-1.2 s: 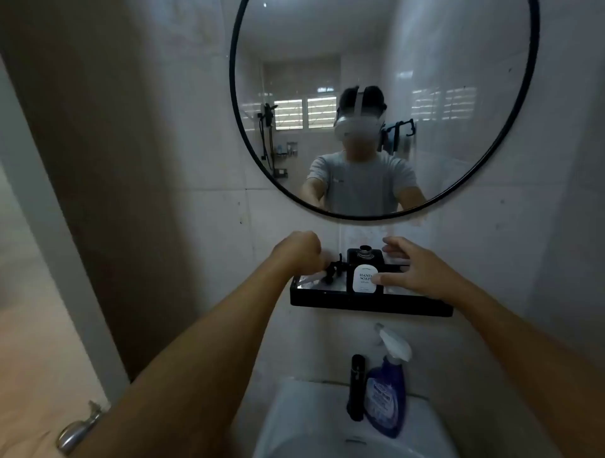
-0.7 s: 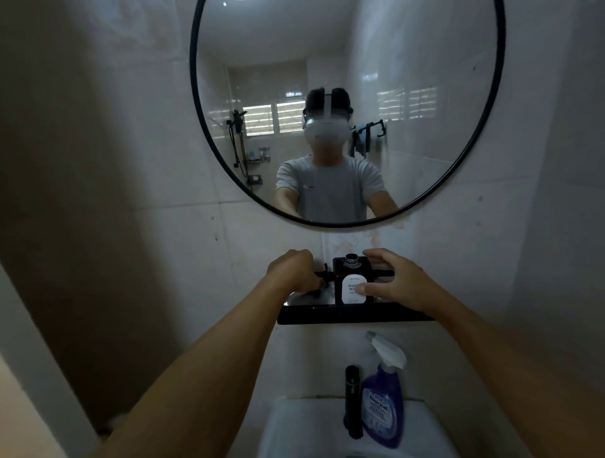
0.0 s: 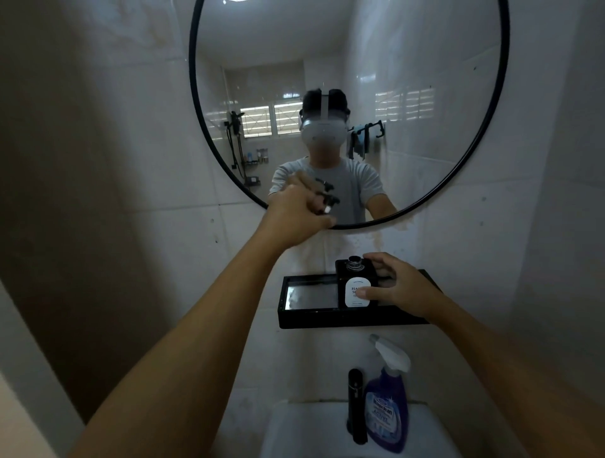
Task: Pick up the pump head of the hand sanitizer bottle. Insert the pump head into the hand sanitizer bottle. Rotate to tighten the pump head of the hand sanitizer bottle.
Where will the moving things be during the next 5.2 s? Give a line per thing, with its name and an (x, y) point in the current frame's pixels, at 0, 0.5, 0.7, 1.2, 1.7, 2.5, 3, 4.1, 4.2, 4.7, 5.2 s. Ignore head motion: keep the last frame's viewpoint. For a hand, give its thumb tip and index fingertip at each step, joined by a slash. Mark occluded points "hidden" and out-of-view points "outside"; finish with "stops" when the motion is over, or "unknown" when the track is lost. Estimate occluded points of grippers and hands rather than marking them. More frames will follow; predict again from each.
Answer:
black pump head with dip tube: (328, 208) (352, 204) (354, 209) (354, 231) (354, 248) stops
left hand: (334, 220)/(324, 219) (356, 214)/(347, 208) (359, 218)/(350, 213) (361, 239)/(355, 236) (360, 256)/(354, 248) (349, 262)/(351, 249) (345, 260)/(353, 250) (344, 257)/(350, 248) (352, 259)/(349, 252) (346, 257)/(348, 249) (346, 258)/(352, 252)

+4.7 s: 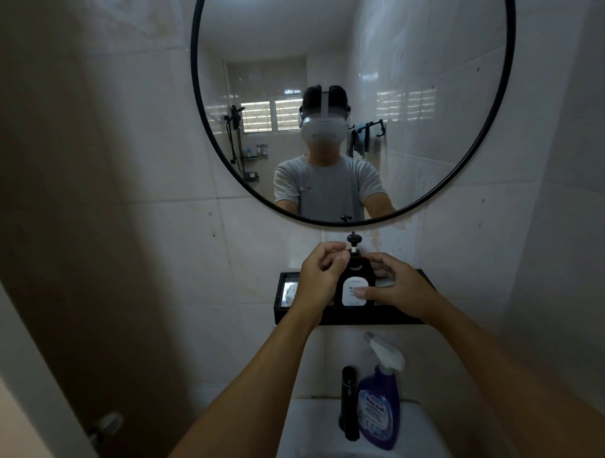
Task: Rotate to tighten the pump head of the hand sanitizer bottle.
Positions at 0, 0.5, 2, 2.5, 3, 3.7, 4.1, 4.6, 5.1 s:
left hand: (343, 255)/(347, 247) (343, 255)/(350, 250) (344, 257)/(353, 251) (351, 260)/(350, 255) (349, 259)/(352, 252) (352, 258)/(350, 251) (354, 261)/(354, 256) (351, 261)/(355, 255) (352, 230)/(357, 226)

